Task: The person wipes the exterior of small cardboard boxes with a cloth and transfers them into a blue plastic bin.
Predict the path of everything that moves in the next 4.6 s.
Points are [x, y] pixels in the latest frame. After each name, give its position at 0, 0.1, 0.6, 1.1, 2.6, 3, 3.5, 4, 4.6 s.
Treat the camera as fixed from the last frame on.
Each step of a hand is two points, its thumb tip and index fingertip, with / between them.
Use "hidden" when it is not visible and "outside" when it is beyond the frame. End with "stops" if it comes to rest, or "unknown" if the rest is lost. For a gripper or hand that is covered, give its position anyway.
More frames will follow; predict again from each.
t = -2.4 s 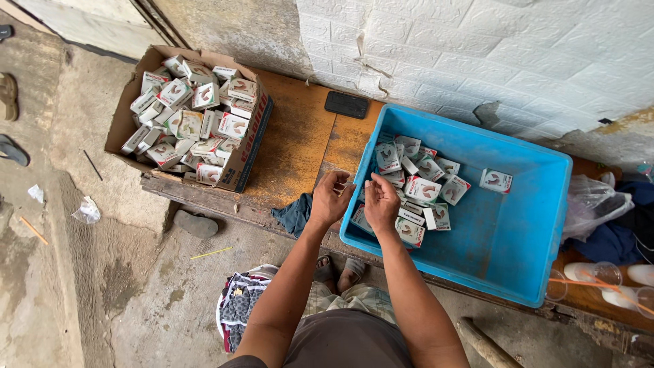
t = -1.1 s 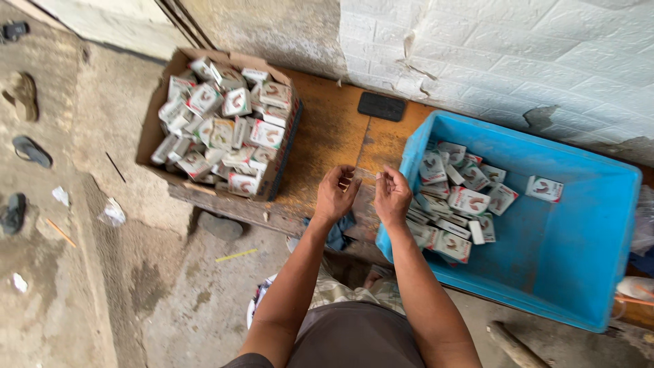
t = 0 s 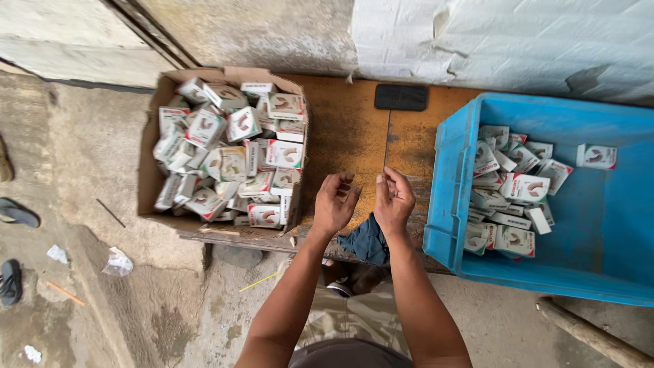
left hand: [358, 189]/[351, 179] [360, 189]/[354, 178] [361, 187]/[356, 182] [358, 199]/[353, 193] [286, 220]/[280, 206] [254, 205]/[244, 186] [262, 205]/[252, 184] [253, 208]/[241, 189] [266, 213]/[252, 198]
right hand: [381, 177]/[386, 168] [383, 179]/[388, 171] [370, 184]/[370, 184] [363, 194]/[365, 194] [297, 191]/[299, 184] [264, 193]/[262, 180] [278, 195]/[268, 175] [270, 199]/[259, 186] [274, 204]/[269, 191]

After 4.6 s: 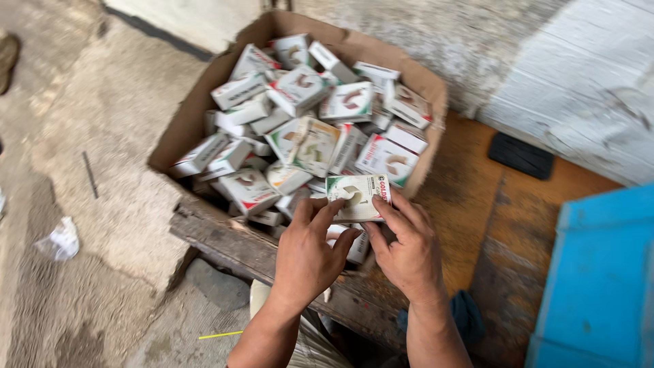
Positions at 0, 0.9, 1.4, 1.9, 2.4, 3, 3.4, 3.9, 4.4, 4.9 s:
small white cable clip box: [358, 198] [487, 283] [444, 266] [447, 269] [443, 269] [446, 271] [449, 276] stops
dark blue cloth: [455, 318] [455, 318] [455, 318] [442, 329] [445, 320] [441, 315] [444, 327] [449, 319] [457, 320] [459, 329]
left hand: [356, 231]/[341, 201] [480, 328]/[476, 282] [435, 299]/[432, 265] [440, 287]/[440, 246] [434, 294]/[433, 251] [428, 293]/[433, 255] [430, 296]/[438, 251] [432, 295]/[445, 262] [429, 295]/[443, 256] [432, 296]/[444, 265]
right hand: [368, 221]/[374, 198] [478, 303]/[500, 291] [444, 284]/[461, 272] [444, 310]/[462, 290] [437, 285]/[441, 273] [433, 279]/[435, 267] [443, 282]/[445, 272] [452, 277]/[456, 264] [436, 286]/[435, 274] [450, 293]/[448, 281]

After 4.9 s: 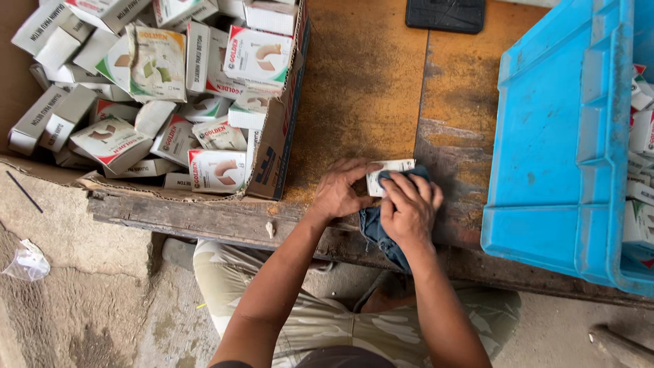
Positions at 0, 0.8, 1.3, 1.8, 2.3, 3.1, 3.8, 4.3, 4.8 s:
right hand: [388, 193]/[383, 181] [386, 205]/[379, 192] [402, 197]/[398, 184] [380, 205]/[375, 195] [408, 196]/[403, 187] [391, 179]/[395, 163] [391, 192]/[391, 172] [387, 209]/[379, 191] [408, 189]/[411, 172]

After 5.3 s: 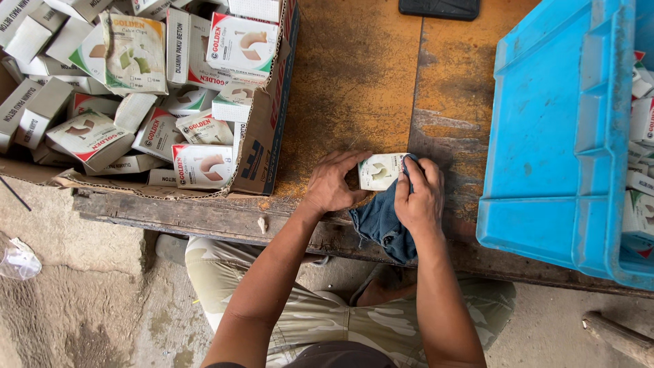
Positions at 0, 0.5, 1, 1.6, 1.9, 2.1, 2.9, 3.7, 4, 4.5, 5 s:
dark blue cloth: [383, 222] [380, 225] [382, 223] [372, 221] [371, 222] [370, 220] [374, 214] [371, 216] [371, 217] [370, 214] [375, 222]
left hand: [363, 193]/[370, 154] [364, 193]/[371, 155] [375, 187]/[372, 159] [371, 190]/[373, 164] [371, 188]/[371, 163] [371, 185]/[371, 161] [370, 182]/[372, 154] [365, 199]/[367, 150] [365, 198]/[370, 155] [361, 195]/[368, 155] [364, 200]/[371, 155]
right hand: [404, 175]/[405, 160] [402, 185]/[400, 172] [413, 189]/[420, 174] [399, 187]/[399, 169] [388, 188]/[382, 168] [384, 188]/[379, 165] [391, 182]/[408, 165] [389, 182]/[397, 165] [388, 181]/[396, 162] [362, 190]/[361, 168] [393, 184]/[399, 161]

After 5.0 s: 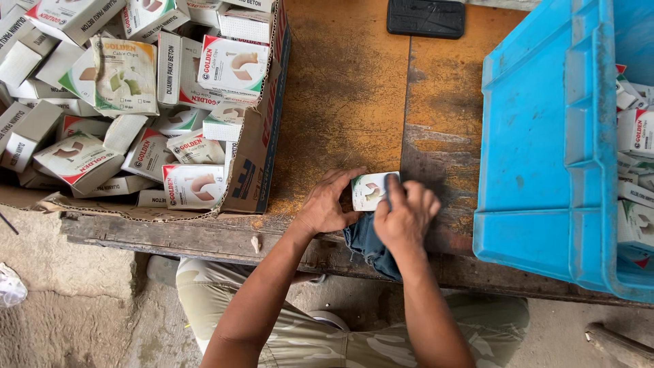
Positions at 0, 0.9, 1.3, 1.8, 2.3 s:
left hand: [357, 217]/[363, 172] [355, 217]/[361, 172] [356, 218]/[363, 174] [363, 216]/[364, 174] [369, 222]/[370, 188]
right hand: [387, 200]/[391, 177] [357, 220]/[356, 200] [365, 224]/[364, 207] [396, 208]/[399, 191] [389, 205]/[398, 188]

